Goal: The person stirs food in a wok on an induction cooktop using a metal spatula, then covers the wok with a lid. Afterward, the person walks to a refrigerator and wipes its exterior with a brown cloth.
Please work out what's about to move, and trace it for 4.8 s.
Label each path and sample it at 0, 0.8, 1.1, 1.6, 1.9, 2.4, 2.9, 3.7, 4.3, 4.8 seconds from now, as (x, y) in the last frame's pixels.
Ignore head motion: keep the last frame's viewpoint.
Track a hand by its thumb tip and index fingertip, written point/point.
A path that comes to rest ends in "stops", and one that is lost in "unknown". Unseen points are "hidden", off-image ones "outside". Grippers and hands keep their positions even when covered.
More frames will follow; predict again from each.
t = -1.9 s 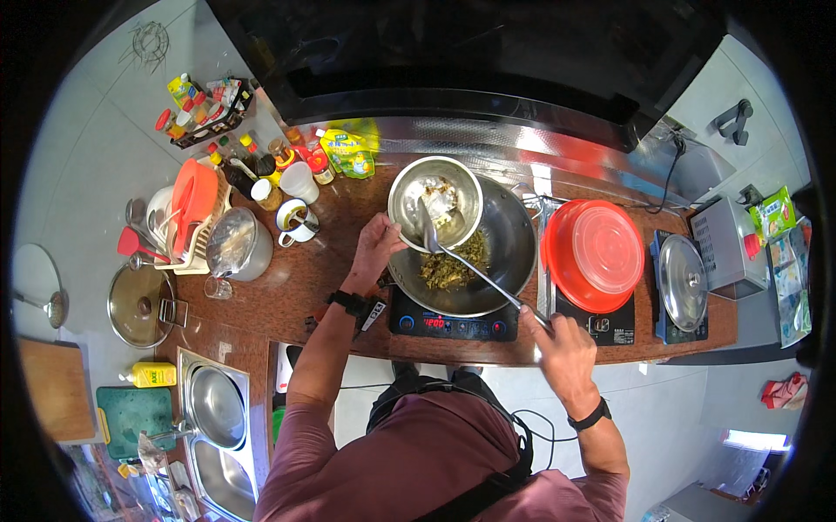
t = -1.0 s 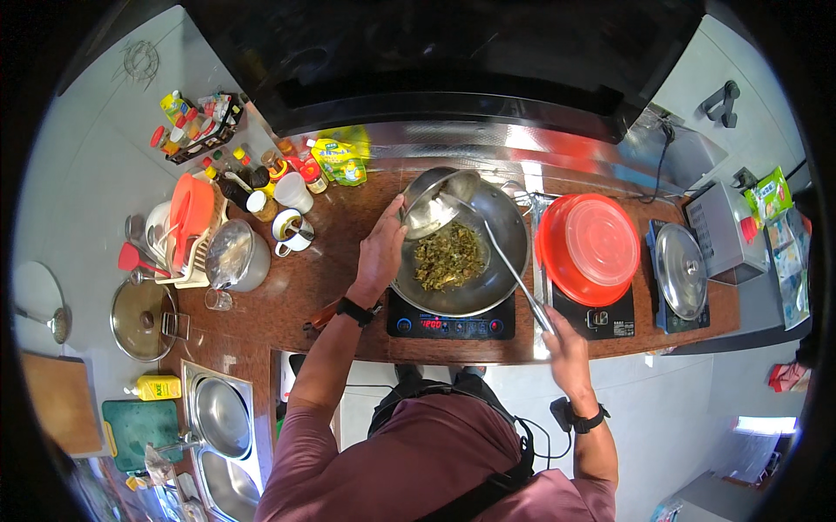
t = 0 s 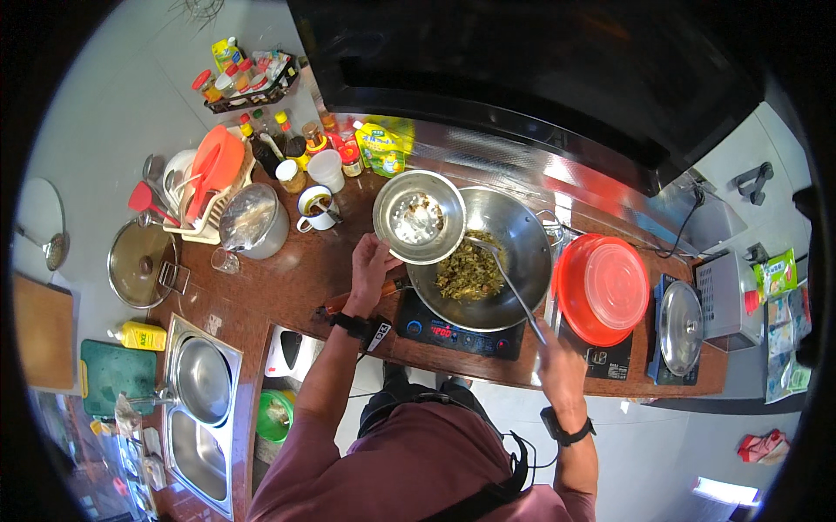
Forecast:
small steel bowl: (419, 217) (407, 225) (407, 228) (420, 225) (428, 224) (439, 235) (434, 236) (382, 235) (379, 243) (381, 244)
long metal spatula: (509, 282) (501, 303) (504, 311) (506, 311) (513, 302) (509, 305) (512, 293) (513, 289) (493, 257) (507, 286)
left hand: (386, 240)/(385, 247) (373, 247)/(373, 255) (375, 248)/(375, 256) (385, 247)/(384, 255) (389, 248)/(388, 256) (395, 254)/(394, 259) (390, 255)/(391, 261) (343, 265)/(344, 270) (341, 270)/(344, 276) (343, 273)/(348, 279)
right hand: (546, 350)/(542, 323) (544, 361)/(538, 332) (551, 372)/(546, 344) (557, 370)/(552, 346) (550, 359)/(546, 332) (543, 364)/(540, 338) (546, 357)/(538, 329) (552, 348)/(540, 317) (533, 311)/(520, 277) (551, 339)/(539, 310)

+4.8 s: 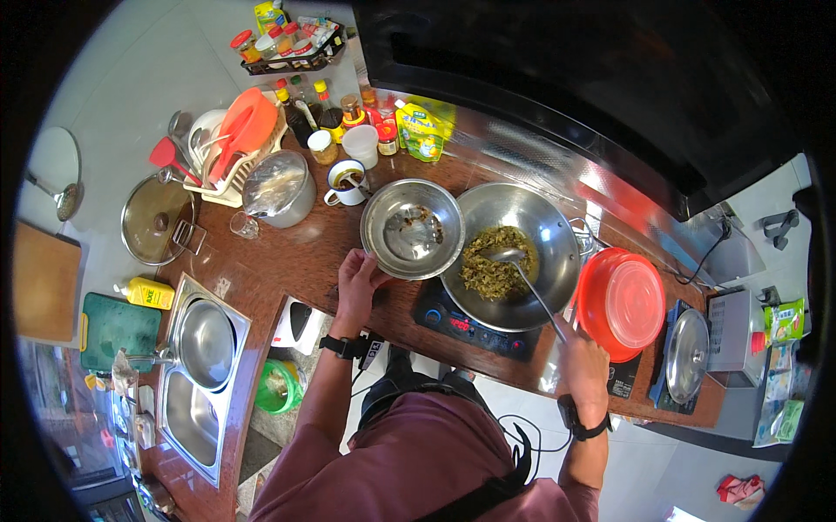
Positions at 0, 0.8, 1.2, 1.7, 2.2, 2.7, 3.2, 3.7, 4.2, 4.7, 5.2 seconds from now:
small steel bowl: (413, 228) (284, 239) (285, 278) (313, 270) (313, 257) stops
long metal spatula: (533, 288) (508, 314) (504, 312) (535, 309) (538, 305) (541, 327) (550, 316) (547, 308) (523, 315) (554, 284) (536, 284)
left hand: (369, 252)/(373, 259) (263, 281)/(265, 286) (273, 314)/(277, 314) (302, 303)/(304, 301) (303, 291)/(308, 287) (296, 286)/(296, 281) (373, 298)/(369, 274) (373, 294)/(377, 271) stops
right hand: (568, 347)/(561, 317) (541, 382)/(543, 356) (532, 381)/(533, 354) (566, 380)/(562, 348) (563, 373)/(561, 343) (572, 388)/(568, 357) (578, 376)/(574, 347) (572, 367)/(570, 337) (561, 357)/(552, 351) (572, 344)/(573, 314) (559, 349)/(556, 316)

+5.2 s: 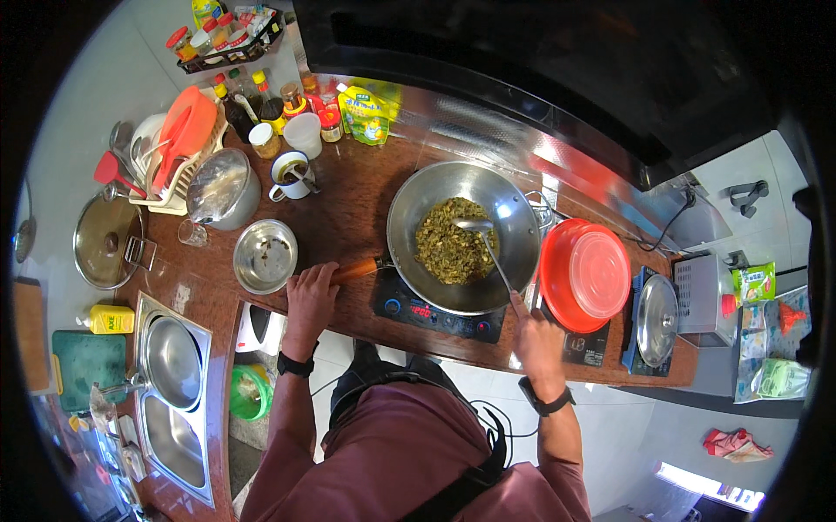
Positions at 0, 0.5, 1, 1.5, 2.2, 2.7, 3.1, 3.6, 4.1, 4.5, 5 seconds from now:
long metal spatula: (496, 264) (489, 256) (491, 281) (479, 291) (496, 306) (516, 307) (515, 282) (513, 289) (504, 280) (515, 268) (492, 259)
right hand: (526, 327)/(520, 295) (514, 323)/(511, 288) (523, 323)/(516, 309) (512, 348)/(509, 326) (543, 369)/(539, 342) (573, 355)/(561, 334) (548, 334)/(548, 317) (544, 343)/(548, 323) (545, 335)/(547, 316) (548, 328)/(546, 298) (533, 324)/(523, 289)

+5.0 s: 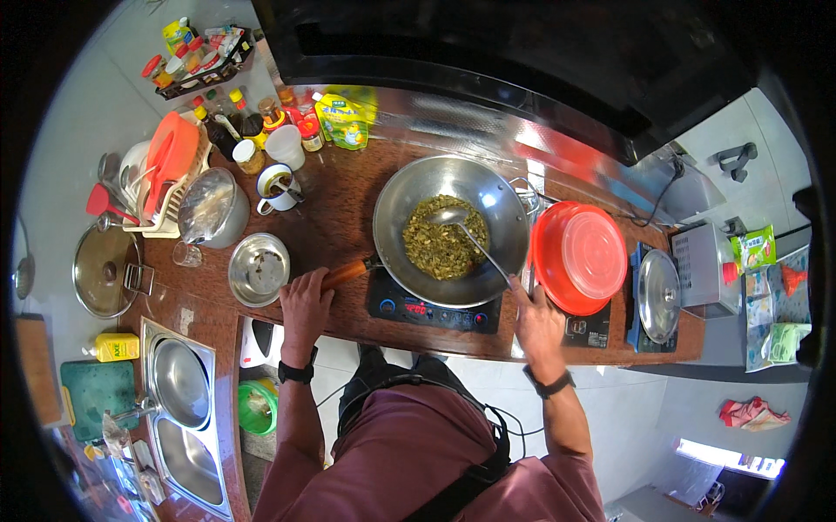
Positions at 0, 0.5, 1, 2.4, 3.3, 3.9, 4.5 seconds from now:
long metal spatula: (482, 249) (506, 266) (518, 288) (516, 253) (497, 243) (469, 262) (479, 282)
right hand: (530, 311)/(516, 276) (556, 324)/(543, 293) (574, 342)/(556, 316) (560, 317)/(553, 288) (524, 292)/(519, 264) (509, 307)/(507, 293) (524, 330)/(525, 314)

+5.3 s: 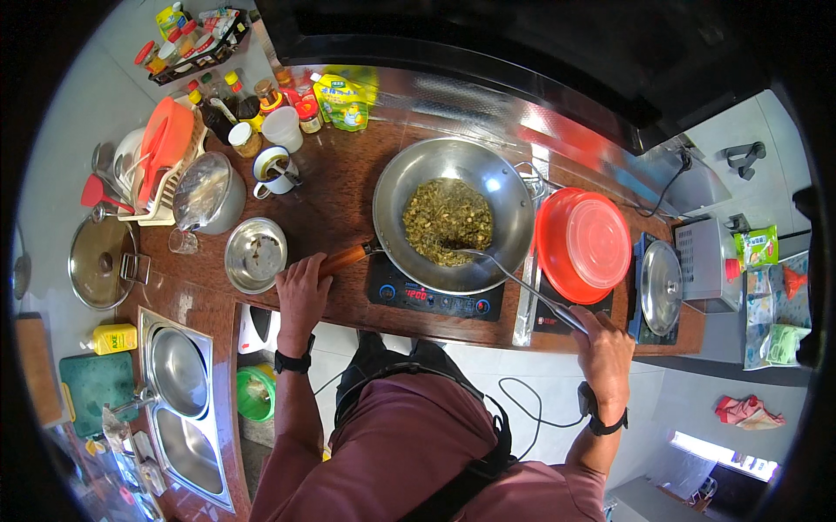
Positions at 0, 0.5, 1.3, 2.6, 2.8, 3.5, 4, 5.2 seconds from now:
long metal spatula: (516, 281) (501, 268) (499, 253) (496, 258) (490, 258) (496, 274) (488, 256) (521, 267)
right hand: (577, 334)/(575, 311) (556, 323)/(553, 301) (538, 312)/(541, 285) (530, 308)/(528, 283) (534, 313)/(523, 288) (542, 323)/(528, 294) (533, 310)/(517, 281) (569, 318)/(560, 294)

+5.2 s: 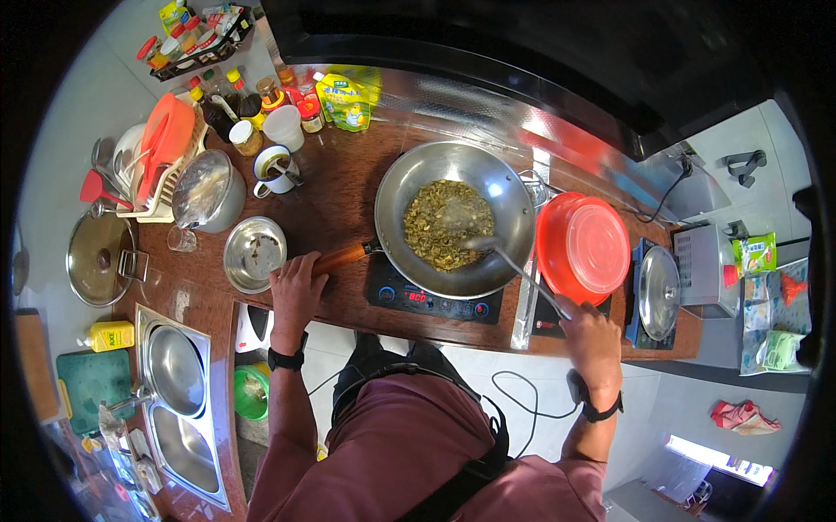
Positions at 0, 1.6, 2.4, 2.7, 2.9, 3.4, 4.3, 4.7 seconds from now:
long metal spatula: (521, 271) (493, 248) (497, 265) (495, 240) (482, 238) (490, 235) (478, 227) (473, 220)
right hand: (568, 322)/(560, 299) (537, 302)/(519, 270) (544, 319)/(527, 288) (530, 298)/(521, 267) (517, 293)/(507, 263) (524, 285)/(518, 261) (503, 292)/(501, 262) (494, 278)/(492, 248)

